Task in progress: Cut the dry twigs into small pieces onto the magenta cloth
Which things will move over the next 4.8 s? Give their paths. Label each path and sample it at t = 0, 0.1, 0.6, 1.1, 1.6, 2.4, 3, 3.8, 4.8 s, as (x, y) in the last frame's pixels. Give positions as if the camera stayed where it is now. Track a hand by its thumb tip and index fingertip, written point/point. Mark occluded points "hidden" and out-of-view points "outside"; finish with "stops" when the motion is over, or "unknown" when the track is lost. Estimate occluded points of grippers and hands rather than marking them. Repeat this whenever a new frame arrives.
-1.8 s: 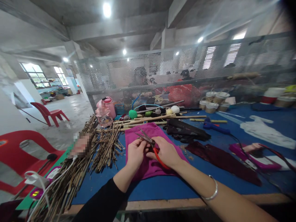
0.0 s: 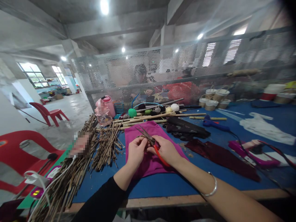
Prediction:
red and yellow handled scissors: (153, 142) (153, 143) (154, 142) (153, 143) (154, 143) (153, 143) (154, 144) (163, 136) (160, 138)
left hand: (148, 138)/(149, 140) (148, 139)/(149, 142) (147, 138)/(148, 140) (148, 140)/(149, 143) (147, 138)/(149, 140) (147, 139)/(149, 140) (147, 139)/(149, 140) (141, 138)/(140, 133) (101, 148)/(102, 146)
right hand: (148, 148)/(150, 141) (148, 149)/(150, 141) (149, 149)/(150, 141) (148, 150)/(149, 141) (150, 148)/(150, 142) (149, 149)/(149, 143) (149, 153)/(148, 142) (157, 139)/(158, 134) (157, 142)/(156, 136)

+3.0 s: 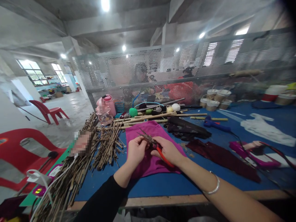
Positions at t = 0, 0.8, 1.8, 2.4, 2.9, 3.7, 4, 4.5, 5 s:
red and yellow handled scissors: (155, 144) (164, 137) (161, 138) stops
left hand: (148, 140)/(150, 140) (142, 138)/(141, 133) (102, 147)/(103, 145) (112, 147)/(106, 145) (103, 145)/(103, 144) (109, 146)/(109, 147) (109, 145)/(110, 147) (110, 140)/(109, 146) (109, 137)/(110, 139)
right hand: (150, 153)/(149, 142) (158, 139)/(159, 134) (158, 143)/(157, 136) (158, 142)/(157, 136) (157, 143)/(156, 137) stops

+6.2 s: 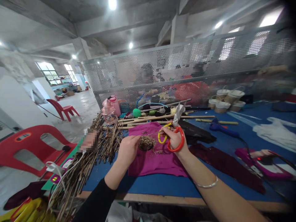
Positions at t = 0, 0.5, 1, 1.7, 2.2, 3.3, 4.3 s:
red and yellow handled scissors: (175, 125) (165, 133) (166, 132) (171, 129) (170, 130) (152, 140) (152, 142)
thin dry twig: (145, 134) (147, 135) (149, 132) (148, 134) (150, 138) (147, 139) (147, 140)
left hand: (138, 140)/(141, 138) (141, 128)/(142, 128) (142, 131)/(143, 129) (146, 135)/(145, 131) (150, 137)/(147, 136) (149, 139)/(147, 139) (148, 140)/(146, 141)
right hand: (164, 127)/(168, 124) (154, 137)/(158, 132) (156, 138)/(159, 131) (162, 134)/(164, 128) (164, 132)/(166, 126) (147, 152)/(149, 136) (145, 151)/(147, 140)

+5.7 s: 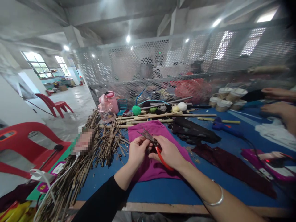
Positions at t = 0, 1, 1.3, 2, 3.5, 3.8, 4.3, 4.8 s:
left hand: (151, 139)/(149, 140) (154, 144)/(155, 143) stops

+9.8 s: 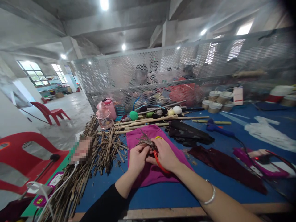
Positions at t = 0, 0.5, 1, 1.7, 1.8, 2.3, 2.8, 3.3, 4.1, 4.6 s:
left hand: (151, 146)/(152, 145) (149, 145)/(151, 144) (148, 145)/(151, 145) (150, 146)/(150, 145) (150, 147)/(151, 144) (149, 146)/(150, 145) (149, 146)/(150, 146) (148, 147)/(151, 146) (143, 144)/(145, 144) (147, 146)/(151, 145)

